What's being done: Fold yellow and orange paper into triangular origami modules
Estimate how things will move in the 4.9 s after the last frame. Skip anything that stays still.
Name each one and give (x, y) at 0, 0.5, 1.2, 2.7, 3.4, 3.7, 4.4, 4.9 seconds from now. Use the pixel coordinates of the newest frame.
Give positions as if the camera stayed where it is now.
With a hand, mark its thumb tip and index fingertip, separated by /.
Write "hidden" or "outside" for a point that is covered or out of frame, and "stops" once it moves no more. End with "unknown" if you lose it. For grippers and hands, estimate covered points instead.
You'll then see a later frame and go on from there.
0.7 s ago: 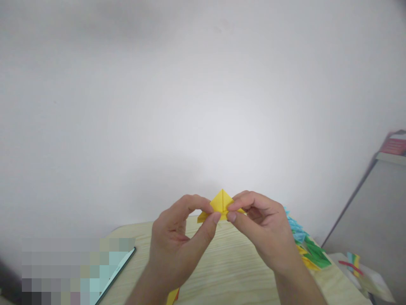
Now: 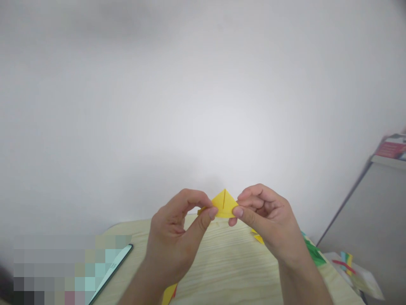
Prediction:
folded yellow origami paper: (225, 205) (223, 204) (234, 202) (225, 209) (222, 198) (222, 199) (221, 194) (223, 196)
left hand: (213, 210)/(211, 208) (214, 209)/(210, 197) (217, 207)/(216, 207) (221, 210)/(220, 200) (217, 204)/(214, 200) (222, 211)/(216, 198) (219, 205)/(214, 205) (220, 205)/(214, 209)
right hand: (235, 209)/(239, 201) (236, 210)/(235, 222) (233, 210)/(232, 214) (231, 219)/(229, 220) (231, 209)/(232, 196) (233, 209)/(235, 201) (232, 206)/(234, 203) (233, 204)/(238, 205)

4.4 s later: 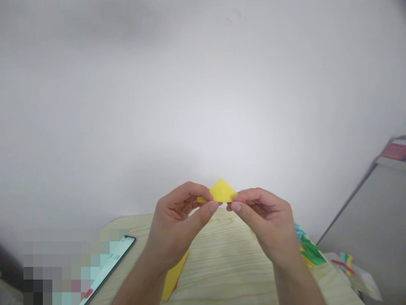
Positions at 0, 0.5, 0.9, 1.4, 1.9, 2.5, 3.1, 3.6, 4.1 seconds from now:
folded yellow origami paper: (222, 192) (224, 194) (225, 197) (225, 197) (225, 197) (234, 200) (234, 200) (230, 199) (228, 199)
left hand: (220, 203)/(214, 203) (220, 204)/(214, 207) (220, 207)/(215, 211) (220, 203)/(212, 206) (215, 201)/(210, 200) (224, 206)/(224, 198) (226, 208)/(224, 201) (224, 208)/(221, 222) (222, 206)/(219, 222)
right hand: (232, 205)/(234, 201) (233, 203)/(238, 203) (234, 203)/(241, 207) (234, 203)/(243, 208) (237, 202)/(243, 196) (234, 205)/(239, 189) (234, 206)/(239, 188) (234, 206)/(237, 187) (233, 206)/(234, 218)

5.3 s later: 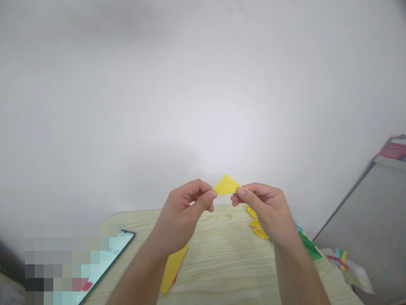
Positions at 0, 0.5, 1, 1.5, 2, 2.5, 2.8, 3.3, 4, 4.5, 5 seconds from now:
folded yellow origami paper: (226, 186) (230, 198) (226, 201) (227, 201) (228, 201) (234, 206) (241, 209) (242, 210) (229, 205) (225, 202) (229, 195)
left hand: (216, 192)/(213, 205) (223, 197)/(223, 190) (224, 193)/(223, 191) (224, 192)/(224, 190) (225, 193)/(224, 192) (223, 198)/(227, 186) (230, 204)/(234, 198) (231, 204)/(239, 197) (223, 191)/(222, 196) (221, 186)/(221, 194) (225, 198)/(227, 189)
right hand: (238, 189)/(234, 200) (228, 204)/(231, 212) (227, 215)/(227, 207) (228, 213)/(225, 206) (229, 208)/(227, 205) (233, 202)/(233, 208) (234, 201)/(231, 210) (227, 204)/(231, 187) (231, 198)/(227, 196) (228, 200)/(225, 189) (230, 196)/(231, 188)

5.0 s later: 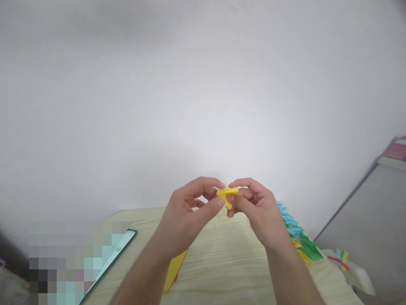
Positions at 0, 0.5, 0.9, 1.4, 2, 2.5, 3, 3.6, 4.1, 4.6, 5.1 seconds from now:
folded yellow origami paper: (227, 196) (222, 187) (225, 194) (227, 195) (227, 198) (228, 198) (229, 198) (228, 198) (228, 198) (225, 194) (228, 188)
left hand: (224, 199)/(225, 190) (217, 192)/(216, 188) (222, 196)/(220, 195) (223, 196)/(225, 195) (223, 197)/(224, 200) (222, 201)/(220, 206) (221, 198)/(221, 203) (221, 198)/(218, 204) (221, 197)/(222, 199) (220, 195)/(223, 195) (225, 199)/(226, 203)
right hand: (229, 196)/(230, 188) (236, 189)/(232, 183) (232, 194)/(234, 186) (232, 197)/(232, 195) (231, 197)/(231, 199) (234, 195)/(236, 197) (231, 201)/(233, 207) (229, 200)/(234, 211) (227, 202)/(230, 212) (231, 199)/(232, 209) (232, 196)/(234, 207)

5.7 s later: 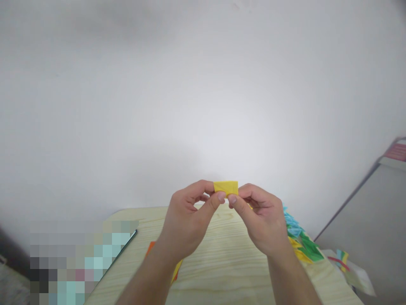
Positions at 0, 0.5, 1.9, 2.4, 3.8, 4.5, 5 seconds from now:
folded yellow origami paper: (226, 188) (228, 198) (226, 198) (224, 197) outside outside outside
left hand: (225, 196)/(225, 199) (223, 202)/(223, 208) (221, 197)/(219, 184) (220, 200)/(219, 192) outside outside outside
right hand: (231, 197)/(230, 205) (233, 197)/(230, 193) (231, 195)/(233, 195) (234, 201)/(234, 193) outside outside outside

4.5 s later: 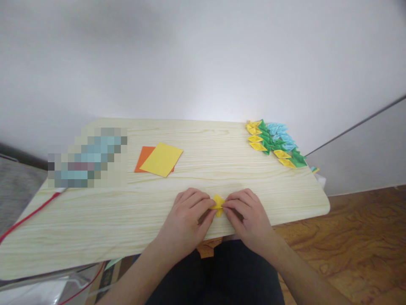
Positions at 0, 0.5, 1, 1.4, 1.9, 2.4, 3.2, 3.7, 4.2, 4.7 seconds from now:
folded yellow origami paper: (218, 205) (218, 206) (217, 205) (217, 205) (218, 206) (216, 207) (213, 211) (218, 207) (215, 214) (213, 211)
left hand: (214, 209)/(218, 208) (210, 205)/(212, 206) (210, 202)/(209, 205) (210, 202)/(210, 202) (211, 202)/(214, 201) (209, 204)/(217, 196) (205, 210)/(209, 210) (208, 208)/(210, 208) (207, 216)/(212, 220) (205, 218)/(206, 220)
right hand: (227, 209)/(221, 209) (226, 205)/(224, 204) (224, 199)/(226, 204) (224, 198)/(226, 203) (228, 202)/(225, 202) (222, 203)/(224, 203) (223, 208)/(222, 212) (220, 212)/(218, 209) (226, 216)/(218, 217) (224, 217)/(221, 216)

